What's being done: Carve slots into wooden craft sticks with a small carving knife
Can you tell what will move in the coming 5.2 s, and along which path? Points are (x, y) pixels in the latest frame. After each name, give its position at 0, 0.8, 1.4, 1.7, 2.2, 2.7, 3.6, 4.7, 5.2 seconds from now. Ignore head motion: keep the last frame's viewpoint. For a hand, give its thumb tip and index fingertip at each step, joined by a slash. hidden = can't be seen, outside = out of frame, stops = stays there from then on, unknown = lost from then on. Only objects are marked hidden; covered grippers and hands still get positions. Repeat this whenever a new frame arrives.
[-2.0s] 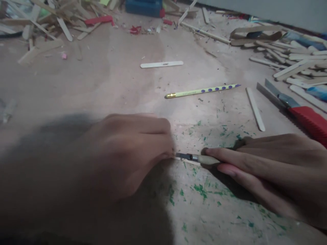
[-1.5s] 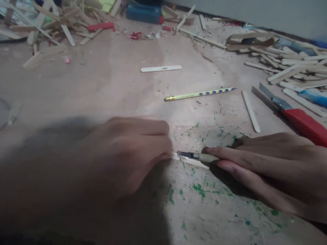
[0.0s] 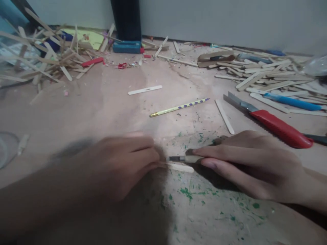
small wooden-handled carving knife: (193, 159) (194, 162) (196, 163) (195, 164) (196, 166) (195, 159) (196, 165) (189, 165) (196, 160)
slotted wooden craft stick: (171, 166) (169, 165) (168, 164) (167, 164) (166, 166) (169, 168) (170, 174) (169, 176) (170, 178)
left hand: (151, 154)/(158, 169) (153, 154)/(150, 174) (155, 155)/(149, 177) (157, 155)/(150, 177) (152, 163)/(146, 183) (148, 146)/(158, 156) (149, 149)/(151, 167) (147, 149)/(149, 170) (153, 153)/(155, 168)
right hand: (205, 161)/(191, 162) (202, 163)/(192, 165) (207, 165)/(193, 164) (204, 164)/(189, 163) (204, 163)/(194, 168) (203, 160)/(190, 159) (215, 207)/(195, 175) (200, 169)/(183, 167) (205, 159)/(187, 160)

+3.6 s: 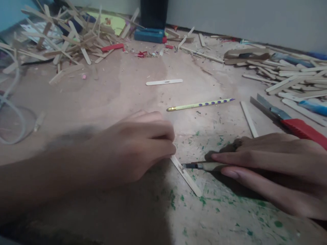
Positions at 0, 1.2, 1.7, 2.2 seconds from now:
small wooden-handled carving knife: (210, 167) (206, 165) (215, 161) (216, 146)
slotted wooden craft stick: (184, 172) (183, 174) (184, 176) (182, 155)
left hand: (164, 142)/(162, 161) (161, 142)/(160, 164) (167, 147)/(166, 163) (171, 136)/(163, 148)
right hand: (227, 214)/(208, 177) (219, 172)/(198, 166) (226, 162)/(204, 160) (224, 144)/(207, 147)

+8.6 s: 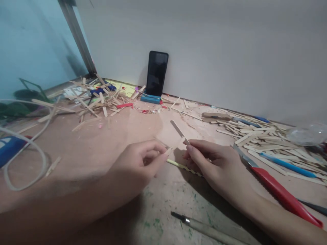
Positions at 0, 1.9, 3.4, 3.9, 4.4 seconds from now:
slotted wooden craft stick: (168, 150) (164, 136) (165, 140) (167, 142) (169, 145)
slotted wooden craft stick: hidden (184, 150) hidden (181, 159) (181, 161)
left hand: (173, 158)/(166, 163) (168, 146)/(159, 147) (160, 150)/(160, 153) (165, 149)/(170, 141) (164, 151)/(175, 144)

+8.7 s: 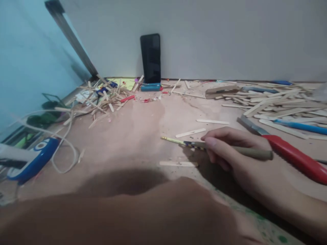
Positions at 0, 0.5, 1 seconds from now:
small wooden-handled carving knife: (230, 150) (214, 134) (212, 138)
right hand: (199, 136)/(207, 151) (203, 133)/(199, 133) (201, 136)/(197, 136)

